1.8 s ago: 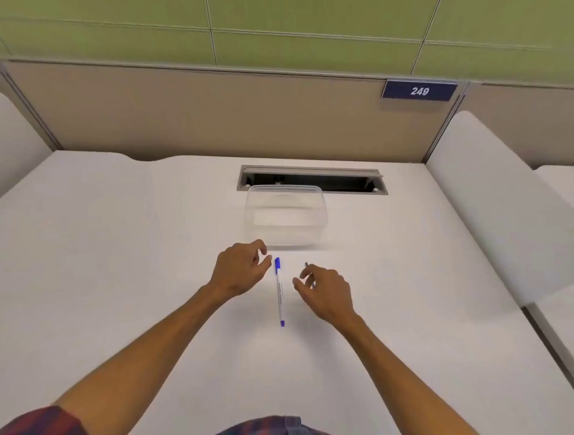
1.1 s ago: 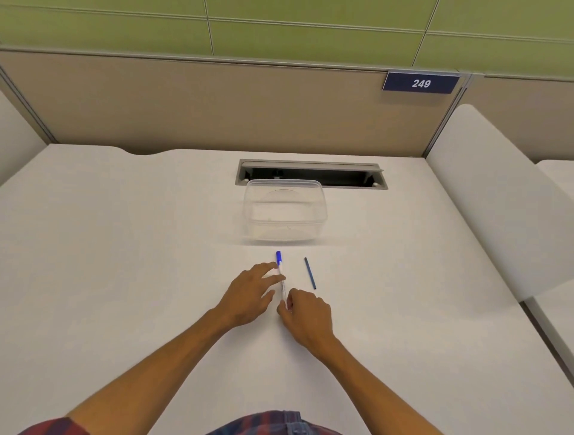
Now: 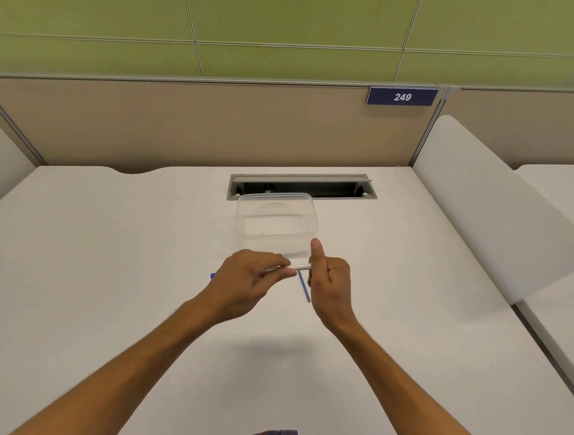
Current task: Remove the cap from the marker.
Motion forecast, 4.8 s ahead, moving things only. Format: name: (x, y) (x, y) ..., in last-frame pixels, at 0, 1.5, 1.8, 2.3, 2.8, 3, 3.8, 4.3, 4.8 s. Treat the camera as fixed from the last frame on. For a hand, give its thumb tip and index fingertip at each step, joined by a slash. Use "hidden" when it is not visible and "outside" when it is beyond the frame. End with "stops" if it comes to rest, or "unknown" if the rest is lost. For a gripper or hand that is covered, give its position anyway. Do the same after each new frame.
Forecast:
white marker with blue cap: (268, 270) (262, 236) (260, 234) (258, 227) (260, 232) (257, 226) (258, 227) (252, 225) (253, 228)
left hand: (294, 267)/(289, 274) (291, 249)/(282, 240) (293, 237)/(278, 243) (285, 229)/(278, 230) (288, 227)/(277, 250) (284, 227)/(278, 235) (282, 226)/(278, 241) (280, 231)/(271, 230) (278, 230)/(274, 232)
right hand: (314, 242)/(319, 285) (314, 202)/(324, 248) (317, 198)/(328, 247) (312, 203)/(317, 246) (317, 211)/(311, 235) (314, 212)/(307, 238) (314, 215)/(308, 230) (311, 212)/(308, 246) (310, 220)/(300, 235)

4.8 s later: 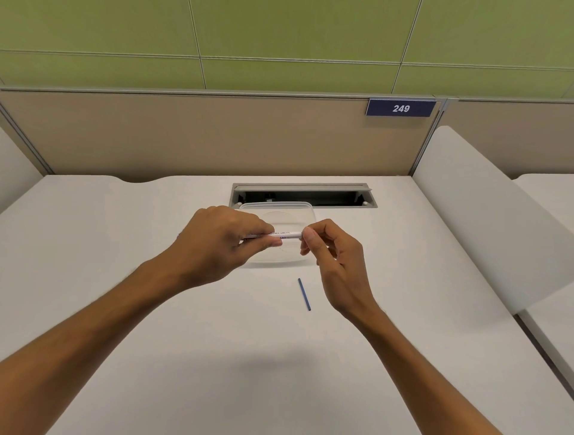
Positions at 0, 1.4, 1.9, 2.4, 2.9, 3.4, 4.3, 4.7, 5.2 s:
white marker with blue cap: (253, 236) (252, 237) (248, 240) (248, 239) (250, 238) (247, 237) (235, 245) (232, 245) (233, 241)
left hand: (278, 238)/(274, 240) (273, 237)/(270, 250) (273, 240)/(270, 249) (270, 238)/(269, 248) (274, 242)/(270, 242) (270, 240)/(269, 238) (263, 249)/(257, 247) stops
right hand: (309, 228)/(299, 243) (307, 228)/(300, 242) (304, 224)/(299, 245) (303, 231)/(297, 238) (312, 221)/(302, 241) (306, 234)/(301, 232) (302, 240)/(300, 235) (303, 234)/(298, 244) (305, 228)/(298, 239)

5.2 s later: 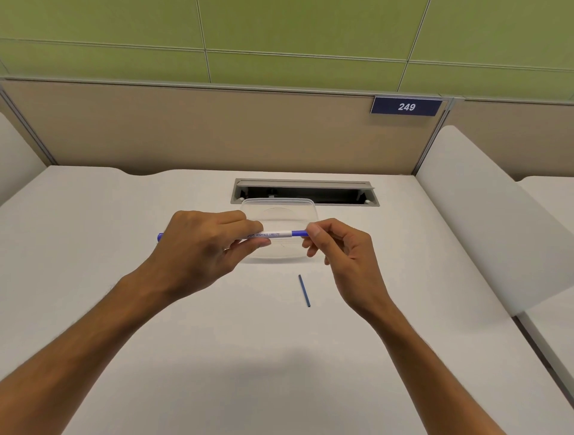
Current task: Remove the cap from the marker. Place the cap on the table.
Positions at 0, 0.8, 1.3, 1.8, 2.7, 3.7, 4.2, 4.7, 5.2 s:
white marker with blue cap: (235, 235) (236, 235) (237, 234) (239, 234) (237, 233) (223, 245) (217, 263) (217, 268) (219, 271)
short blue end cap: (302, 233) (303, 232) (305, 232) (307, 233) (306, 232) (292, 269) (276, 291) (275, 292) (269, 292)
left hand: (263, 240)/(257, 239) (264, 239)/(258, 237) (265, 239)/(260, 238) (269, 238)/(263, 237) (265, 238)/(260, 237) (249, 246)/(246, 246) (243, 264)/(241, 265) (244, 268)/(242, 269) (246, 272)/(244, 274)
right hand: (307, 225)/(300, 235) (307, 224)/(299, 237) (305, 233)/(302, 229) (311, 226)/(305, 240) (320, 230)/(311, 232) (294, 282)/(295, 279) (275, 297)/(276, 296) (274, 302)/(276, 299) (277, 277)/(279, 276)

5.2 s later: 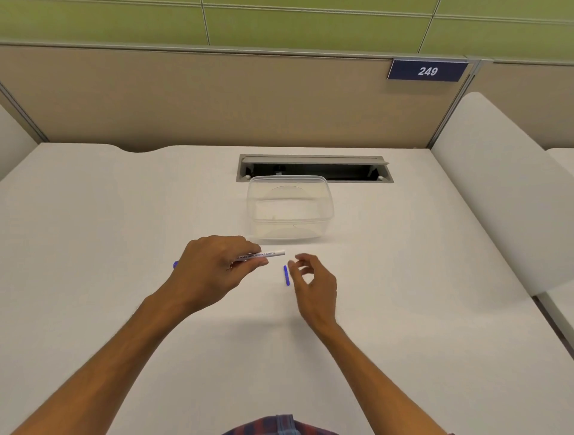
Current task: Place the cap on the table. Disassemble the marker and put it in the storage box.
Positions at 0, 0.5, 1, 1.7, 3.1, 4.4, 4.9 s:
white marker with blue cap: (235, 258) (241, 260) (267, 261) (292, 262) (264, 277) (270, 267) (241, 300)
thin dark blue ink refill: hidden hidden hidden hidden (261, 306) (260, 289) (260, 289)
left hand: (264, 258)/(260, 260) (270, 262)/(267, 259) (259, 260)/(256, 261) (240, 298)/(230, 279) (230, 326)/(218, 293) (231, 316)/(218, 289) (241, 305)/(244, 297)
right hand: (292, 261)/(294, 259) (287, 256)/(283, 256) (291, 271)/(292, 267) (278, 284)/(279, 283) (262, 293)/(262, 288) (286, 285)/(287, 287) (257, 301)/(257, 304)

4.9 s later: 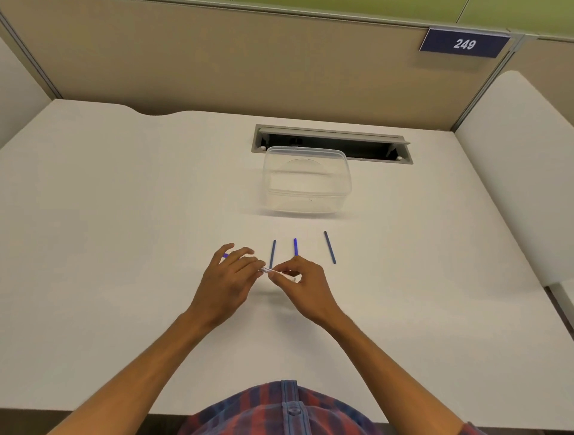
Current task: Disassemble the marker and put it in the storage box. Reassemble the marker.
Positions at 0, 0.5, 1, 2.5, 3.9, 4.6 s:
white marker with blue cap: (256, 265) (220, 260) (217, 260) (236, 249) (245, 245) (249, 243)
thin dark blue ink refill: (273, 255) (272, 253) (277, 216) (290, 188) stops
thin dark blue ink refill: (330, 247) (330, 247) (330, 247) (330, 247) (304, 239) (304, 237)
left hand: (255, 271)/(257, 263) (216, 259)/(218, 258) (212, 259)/(215, 258) (232, 251)/(233, 248) (244, 246)/(246, 241) (247, 246)/(251, 238)
right hand: (271, 268)/(271, 271) (270, 253)/(278, 259) (282, 218)/(286, 222) (302, 250)/(305, 247) (321, 244)/(317, 242) (322, 242)/(318, 240)

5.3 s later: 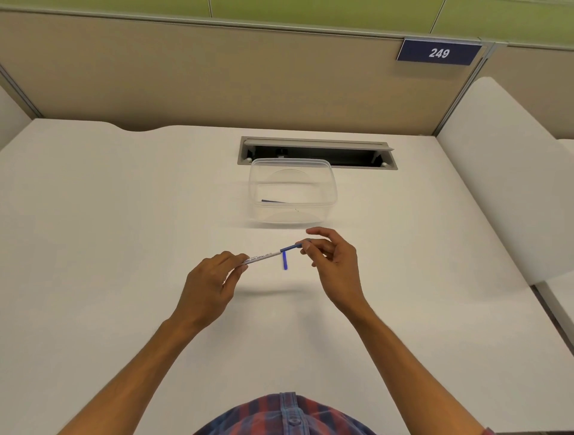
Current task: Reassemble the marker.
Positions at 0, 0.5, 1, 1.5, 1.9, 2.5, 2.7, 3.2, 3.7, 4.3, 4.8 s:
short blue end cap: (284, 260) (284, 260) (284, 260) (284, 260) (285, 258) (285, 250) (285, 244) (286, 246) (291, 252) stops
right hand: (307, 243)/(306, 236) (291, 246)/(291, 244) (288, 249)/(284, 247) (290, 258)/(288, 253) (283, 262)/(291, 262) (290, 257)/(289, 259) (294, 251)/(292, 249) (297, 249)/(294, 246) (301, 254)/(297, 248) (295, 246)/(294, 261) (296, 255)/(294, 255)

